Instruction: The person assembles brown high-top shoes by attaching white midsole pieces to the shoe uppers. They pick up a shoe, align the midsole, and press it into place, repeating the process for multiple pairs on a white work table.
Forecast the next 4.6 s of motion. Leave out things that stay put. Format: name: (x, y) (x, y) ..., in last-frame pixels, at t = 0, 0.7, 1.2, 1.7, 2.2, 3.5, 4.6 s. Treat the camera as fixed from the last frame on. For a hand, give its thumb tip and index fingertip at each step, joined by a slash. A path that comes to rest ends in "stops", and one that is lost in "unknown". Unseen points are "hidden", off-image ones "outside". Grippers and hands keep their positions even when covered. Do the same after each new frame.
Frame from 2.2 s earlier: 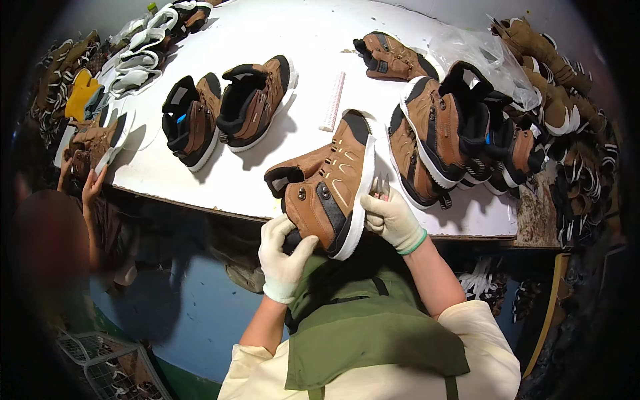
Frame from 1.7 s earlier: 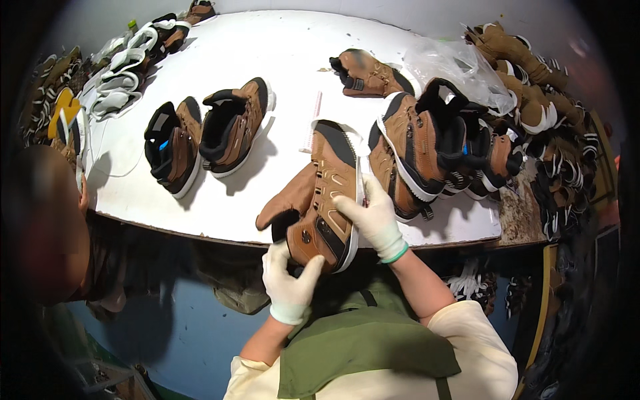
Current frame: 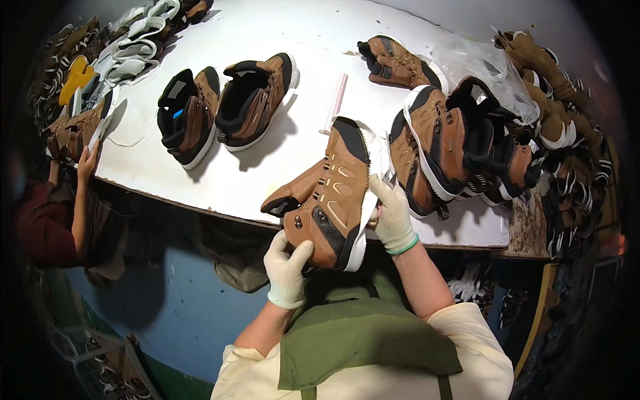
brown high-top shoe with loose white midsole strip: (330, 200) (337, 198) (341, 199) (338, 196) (357, 173) (362, 189) (376, 198)
brown high-top shoe with blue tag inside: (190, 117) (190, 117) (190, 117) (190, 117) (190, 117) (191, 113) (196, 103)
left hand: (308, 244)/(303, 229) (318, 251)/(308, 236) (321, 259)/(310, 243) (324, 261)/(309, 245) (352, 251)/(341, 229) (190, 153)/(165, 135) (356, 212)/(349, 191)
right hand: (374, 174)/(364, 184) (381, 177)/(368, 183) (385, 186)/(367, 179) (387, 182)/(370, 190) (389, 172)/(378, 170) (398, 184)/(376, 173) (381, 178)/(359, 167)

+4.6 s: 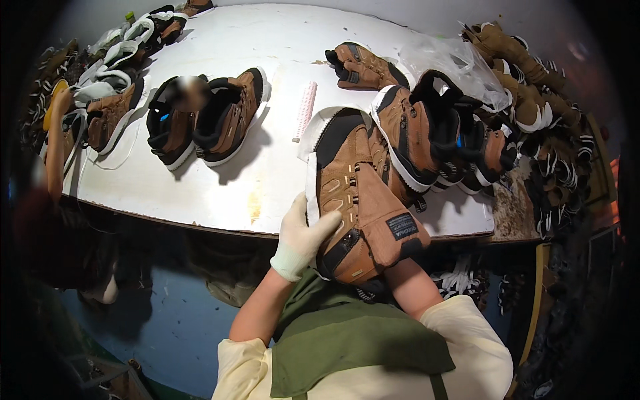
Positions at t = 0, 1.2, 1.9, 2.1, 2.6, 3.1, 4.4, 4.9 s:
brown high-top shoe with loose white midsole strip: (352, 198) (306, 192) (302, 195) (302, 196) (308, 194) (312, 196) (318, 198) (320, 198)
left hand: (333, 213)/(325, 194) (270, 193)/(286, 179) (259, 195)/(284, 180) (260, 194)/(287, 180) (265, 187)/(289, 178) (270, 182)/(282, 179) (282, 175)/(294, 166) (283, 174)/(296, 164)
right hand: (355, 179)/(333, 170) (383, 203)/(374, 187) (381, 205)/(371, 191) (381, 202)/(370, 187) (383, 195)/(371, 178) (383, 188)/(376, 167) (301, 175)/(298, 161) (299, 178)/(297, 164)

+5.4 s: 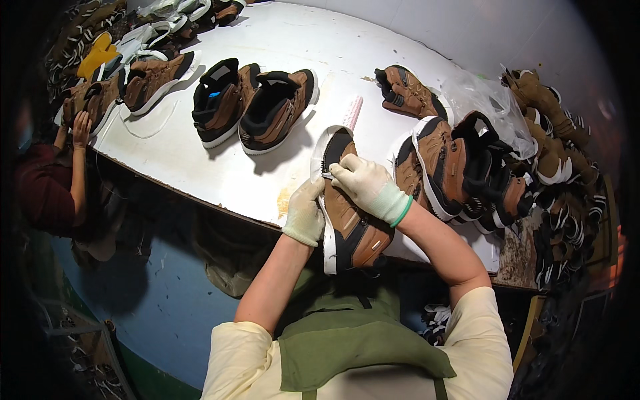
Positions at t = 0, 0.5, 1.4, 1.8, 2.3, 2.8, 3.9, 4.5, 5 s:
brown high-top shoe with loose white midsole strip: (350, 207) (349, 202) (328, 198) (325, 198) (336, 185) (343, 179) (358, 179) (356, 159) (348, 159)
small metal thread snips: (328, 174) (354, 143) (379, 235) hidden hidden hidden (445, 166) (419, 143) (380, 114)
left hand: (321, 176)/(335, 171) (319, 175)/(333, 166) (291, 183)/(304, 175) (302, 216)/(302, 207) (303, 201)/(312, 189) (320, 201)/(326, 188) (350, 224)/(350, 191) (311, 195)/(319, 184) (300, 185)/(278, 164)
right hand: (336, 184)/(335, 170) (357, 152)/(353, 139) (356, 236)/(374, 237) (348, 256)/(354, 230) (366, 222)/(373, 201) (374, 191)/(377, 174) (409, 166)/(414, 160) (391, 148)/(380, 116) (356, 128)/(345, 116)

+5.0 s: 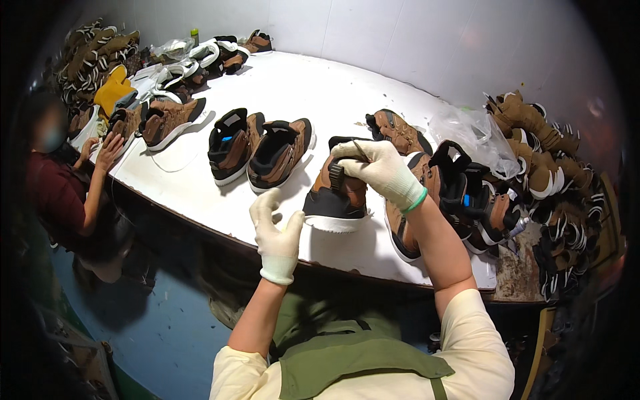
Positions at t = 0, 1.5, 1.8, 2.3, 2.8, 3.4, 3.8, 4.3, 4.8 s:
brown high-top shoe with loose white midsole strip: (337, 190) (325, 191) (331, 196) (329, 198) (330, 196) (341, 197) (347, 190) (352, 182) (343, 199)
small metal thread snips: (361, 152) (342, 181) (339, 177) (333, 181) hidden hidden hidden hidden hidden
left hand: (299, 214)/(281, 197) (318, 244)/(323, 233) (314, 245)/(319, 236) (317, 247)/(317, 243) (323, 250)/(323, 243) (354, 245)/(351, 235) (358, 233)/(354, 227) (364, 238)/(362, 229) (349, 240)/(348, 228)
right hand: (342, 165)/(334, 155) (326, 184)/(322, 177) (325, 181)/(322, 176) (323, 184)/(320, 179) (327, 199)/(328, 178) (351, 174)/(347, 164) (356, 164)/(353, 156) (362, 151)/(359, 148) (349, 171)/(348, 166)

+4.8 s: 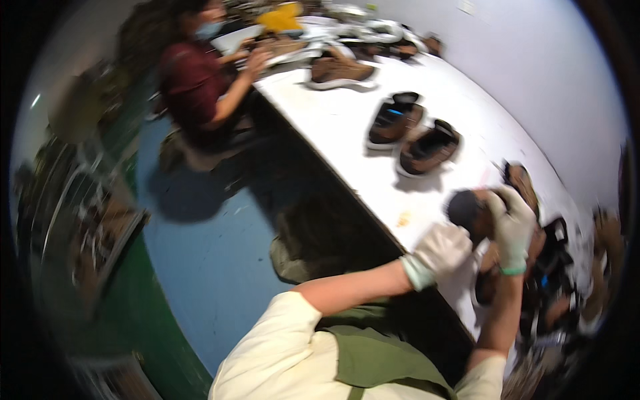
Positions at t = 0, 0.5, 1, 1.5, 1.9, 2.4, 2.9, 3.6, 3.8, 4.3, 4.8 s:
brown high-top shoe with loose white midsole strip: (474, 214) (470, 217) (480, 220) (476, 224) (480, 239) (483, 244) (486, 245) (491, 234) (497, 228) stops
small metal thread snips: hidden (492, 197) (513, 189) (515, 216) (509, 261) (511, 272) (513, 272) (527, 231) (530, 213) (528, 209) (522, 214)
left hand: (456, 252)/(461, 241) (442, 245)/(454, 238) (445, 226)/(443, 222) (434, 221)/(441, 232) (442, 239)/(435, 242) (446, 253)/(445, 235) (447, 259)/(450, 249) (464, 247)/(471, 221) (470, 245)/(478, 218) (473, 245)/(487, 223) (470, 251)/(493, 235)
right hand: (493, 194)/(492, 190) (481, 191)/(483, 189) (500, 188)/(500, 183) (500, 209)/(500, 202) (494, 246)/(497, 238) (494, 258)/(499, 250) (497, 260)/(500, 253) (507, 220)/(506, 212) (511, 207)/(507, 202) (509, 207)/(506, 200) (504, 211)/(501, 205)

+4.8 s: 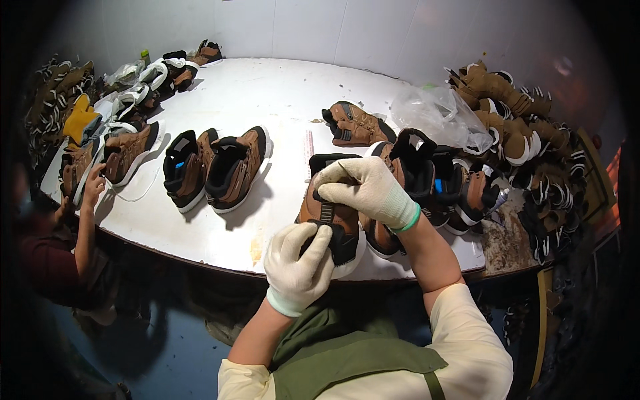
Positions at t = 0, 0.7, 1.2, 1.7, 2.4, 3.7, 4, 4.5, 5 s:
brown high-top shoe with loose white midsole strip: (332, 215) (333, 215) (333, 218) (332, 217) (331, 222) (321, 232) (320, 231) (320, 224) (310, 224)
small metal thread snips: (350, 176) (354, 181) (354, 186) (357, 185) (352, 173) (311, 166) (307, 163) (321, 158) (322, 170)
left hand: (322, 251)/(328, 227) (326, 255)/(327, 235) (328, 259)/(332, 241) (330, 263)/(330, 248) (275, 257)/(269, 236) (293, 274)/(288, 278) (286, 276)/(287, 278) (321, 301)/(310, 282) (286, 267)/(298, 246)
right hand: (324, 192)/(318, 186) (327, 195)/(324, 192) (327, 202)/(324, 198) (328, 201)/(325, 196) (322, 188)/(318, 185) (292, 192)/(292, 192) (289, 190)/(290, 189) (296, 181)/(296, 178) (297, 189)/(295, 185)

